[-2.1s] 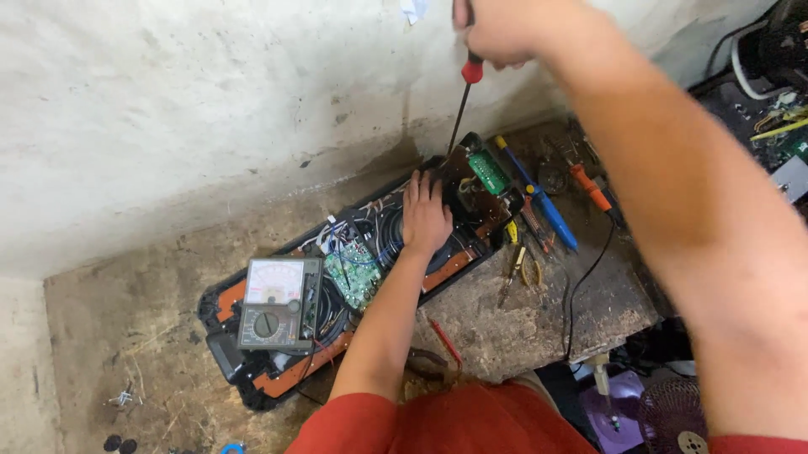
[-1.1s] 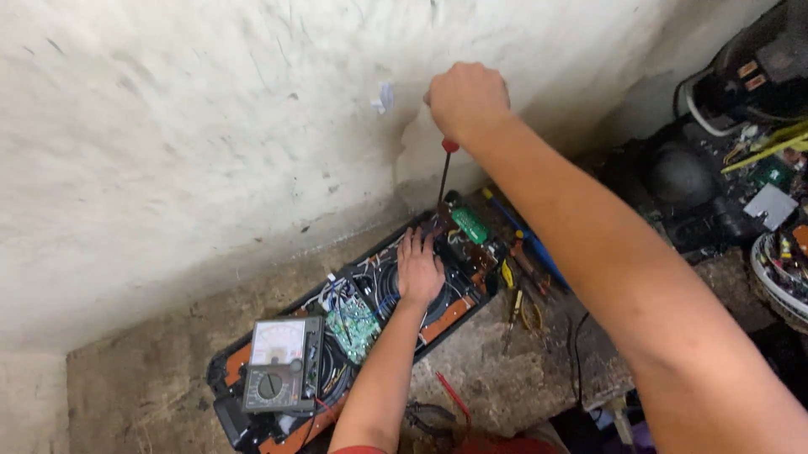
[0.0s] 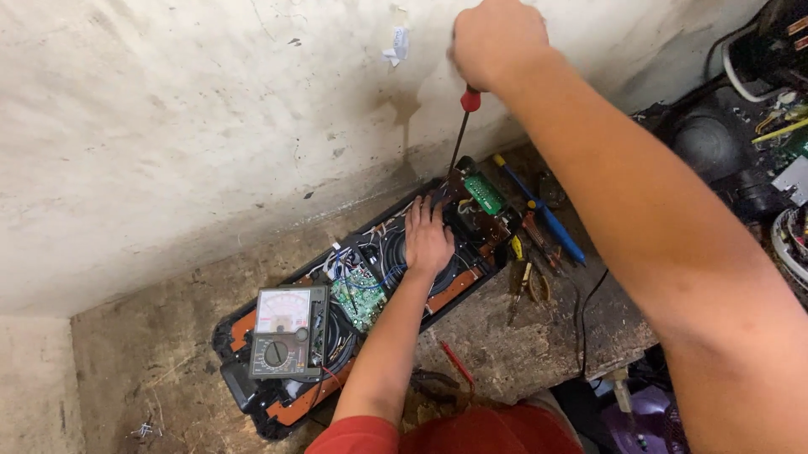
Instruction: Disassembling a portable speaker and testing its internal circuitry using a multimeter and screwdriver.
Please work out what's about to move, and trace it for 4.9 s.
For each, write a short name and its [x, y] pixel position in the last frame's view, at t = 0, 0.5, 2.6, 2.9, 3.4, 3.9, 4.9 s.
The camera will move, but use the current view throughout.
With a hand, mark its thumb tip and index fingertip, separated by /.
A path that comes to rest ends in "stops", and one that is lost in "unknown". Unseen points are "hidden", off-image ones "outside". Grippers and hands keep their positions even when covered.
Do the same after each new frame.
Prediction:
long screwdriver with red and black handle: [470, 103] [452, 105] hidden [656, 333] [608, 344] [596, 344] [580, 337]
left hand: [446, 226]/[439, 200] [446, 225]/[440, 200] [416, 206]/[419, 191] [412, 198]/[414, 190] [422, 208]/[416, 194] [420, 204]/[415, 199] [419, 200]/[417, 191]
right hand: [466, 55]/[477, 61] [467, 73]/[466, 78] unknown

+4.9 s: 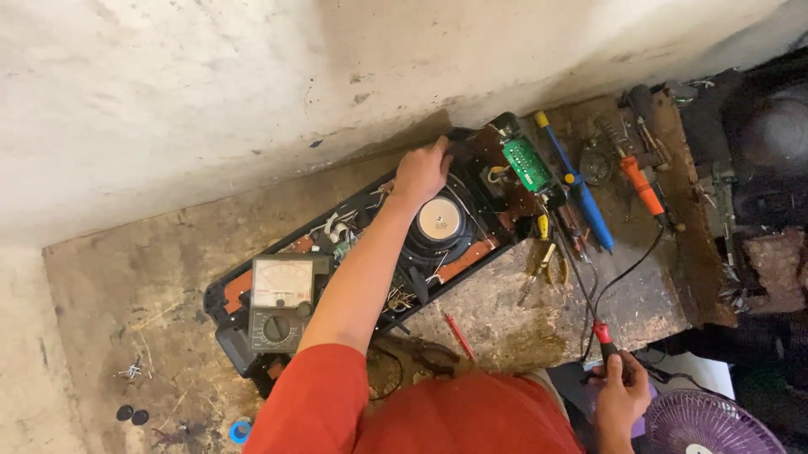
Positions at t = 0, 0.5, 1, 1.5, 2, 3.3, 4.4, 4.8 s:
long screwdriver with red and black handle: [600, 329] [594, 328] [596, 327] [590, 325] [565, 297] stops
gray analog multimeter: [288, 304] [288, 304] [288, 304] [288, 304] [288, 304] [288, 304] outside [183, 447]
left hand: [449, 157]/[447, 146] [452, 160]/[447, 151] [439, 160]/[443, 150] [441, 164]/[450, 152] [448, 156]/[445, 155] [338, 255]/[294, 233] outside [195, 426]/outside
right hand: [617, 358]/[622, 354] [613, 357]/[617, 353] [613, 356]/[618, 352] [606, 352]/[611, 348] [560, 309]/[568, 295] [445, 277]/[437, 256] [339, 283]/[313, 268] [351, 263]/[350, 256]

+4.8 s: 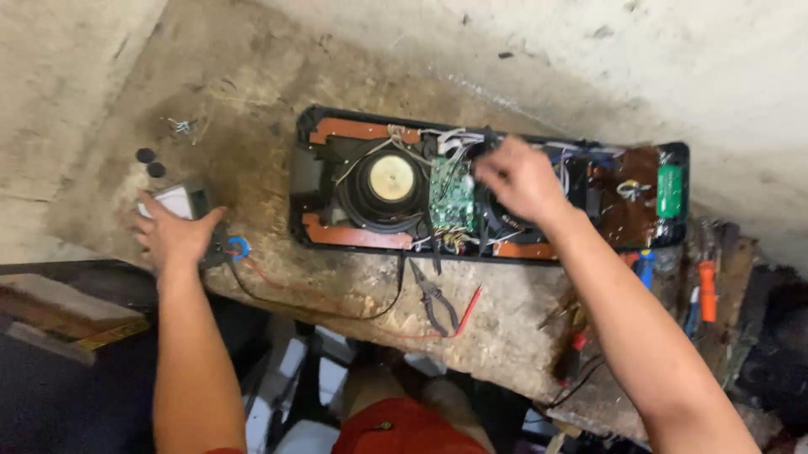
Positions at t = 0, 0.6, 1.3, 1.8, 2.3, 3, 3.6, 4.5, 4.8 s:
gray analog multimeter: [184, 221] [164, 217] [168, 221] [153, 238] [153, 238] [153, 238] [152, 228] [362, 286] [295, 290]
red and black test leads: [366, 320] [366, 320] [366, 320] [366, 320] [366, 320] [366, 320] [372, 320] [406, 357] [452, 340]
left hand: [225, 205]/[138, 191] [209, 203]/[123, 205] [208, 202]/[122, 208] [299, 244]/[271, 225] [285, 243]/[273, 221] [294, 242]/[276, 220] [197, 211]/[125, 222] [406, 298]/[321, 240] [347, 288]/[271, 258]
right hand: [482, 165]/[482, 160] [480, 201]/[489, 195] [491, 184]/[498, 198] [482, 195]/[487, 196] [475, 198]/[486, 198] [477, 205]/[483, 205] [418, 345]/[415, 326] [361, 416]/[360, 407] [513, 350]/[514, 344]

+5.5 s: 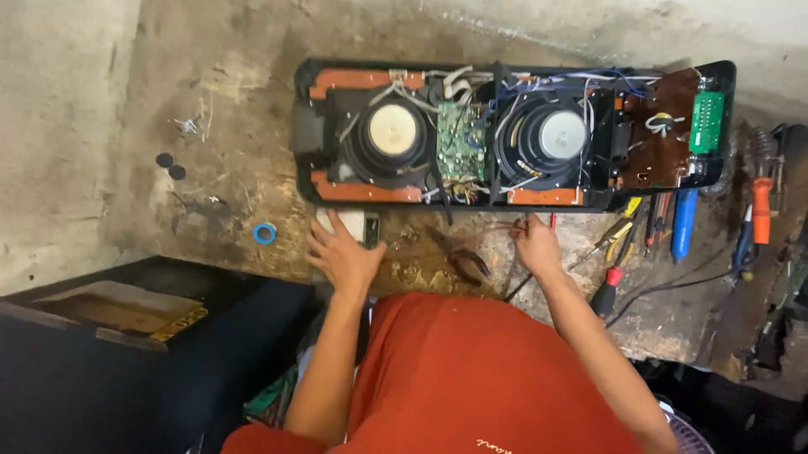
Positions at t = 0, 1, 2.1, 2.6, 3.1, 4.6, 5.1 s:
gray analog multimeter: [346, 242] [329, 196] stops
red and black test leads: [486, 233] [468, 235] [467, 239] [476, 237] stops
thin black foam strip: [438, 179] [429, 153] outside outside [260, 13] stops
small blue electronic component: hidden hidden hidden hidden [183, 193] [376, 213] [386, 213]
left hand: [385, 246]/[329, 215] [436, 185]/[430, 178] outside [274, 145]/[264, 131] [191, 194]/[183, 190] [381, 219]/[368, 207] [392, 215]/[381, 205]
right hand: [522, 234]/[523, 226] [496, 248]/[498, 229] [507, 250]/[512, 224] [610, 378]/[585, 329] unknown

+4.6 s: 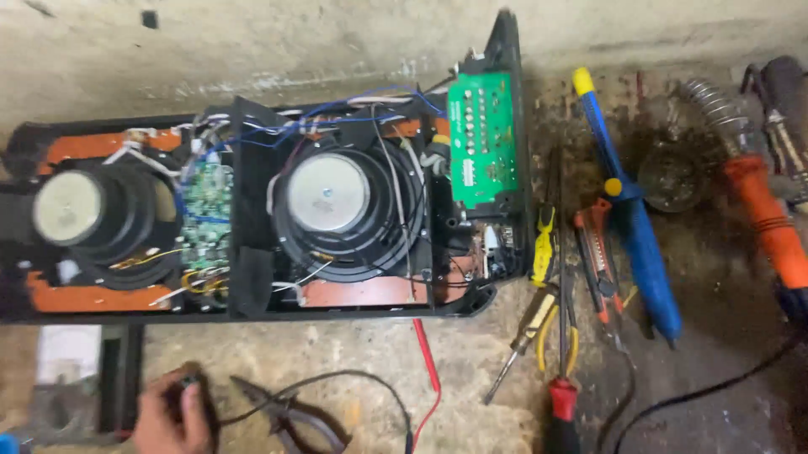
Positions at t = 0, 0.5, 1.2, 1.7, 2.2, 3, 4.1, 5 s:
dark needle-nose pliers: [293, 417] [293, 417] [293, 417] [339, 446] [280, 284] [237, 324] [209, 351] [255, 391]
small blue electronic component: [187, 381] [191, 381] [149, 413] [226, 332] [161, 275] [137, 285] [120, 301] [100, 259]
left hand: [190, 391]/[175, 375] [197, 384]/[187, 369] [162, 428]/[157, 399] [214, 345]/[230, 310] [150, 288]/[154, 254] [141, 297]/[124, 271] [129, 310]/[103, 287] [88, 270]/[93, 247]

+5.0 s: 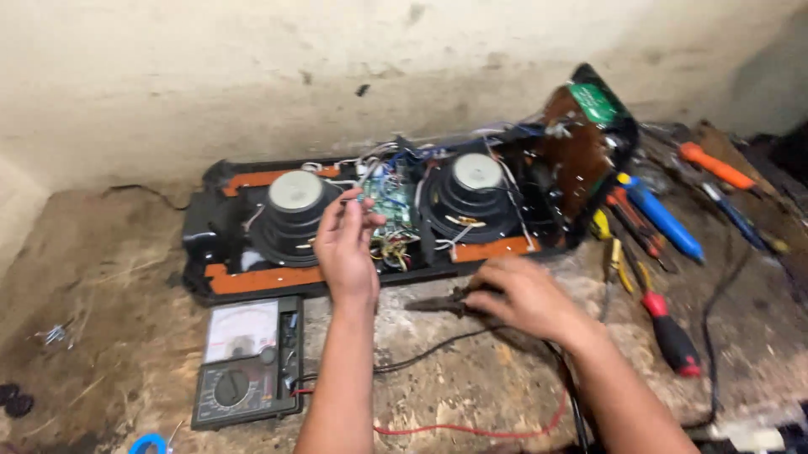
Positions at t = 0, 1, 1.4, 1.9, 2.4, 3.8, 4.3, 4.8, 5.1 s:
small blue electronic component: [362, 198] [407, 212] [399, 211] [420, 210] [410, 206] [384, 202] stops
orange and black utility knife: [636, 227] [626, 218] [737, 172] [526, 218] [485, 213] [456, 223] [457, 217] [455, 210] [458, 211]
left hand: [356, 204]/[357, 192] [402, 215]/[402, 207] [391, 209]/[395, 209] [415, 214]/[410, 205] [401, 212]/[402, 204] [375, 206]/[381, 203] stops
right hand: [482, 294]/[486, 284] [632, 233]/[652, 230] [707, 185]/[717, 173] [523, 205]/[546, 187] [509, 223]/[503, 200] [472, 240]/[463, 217] stops

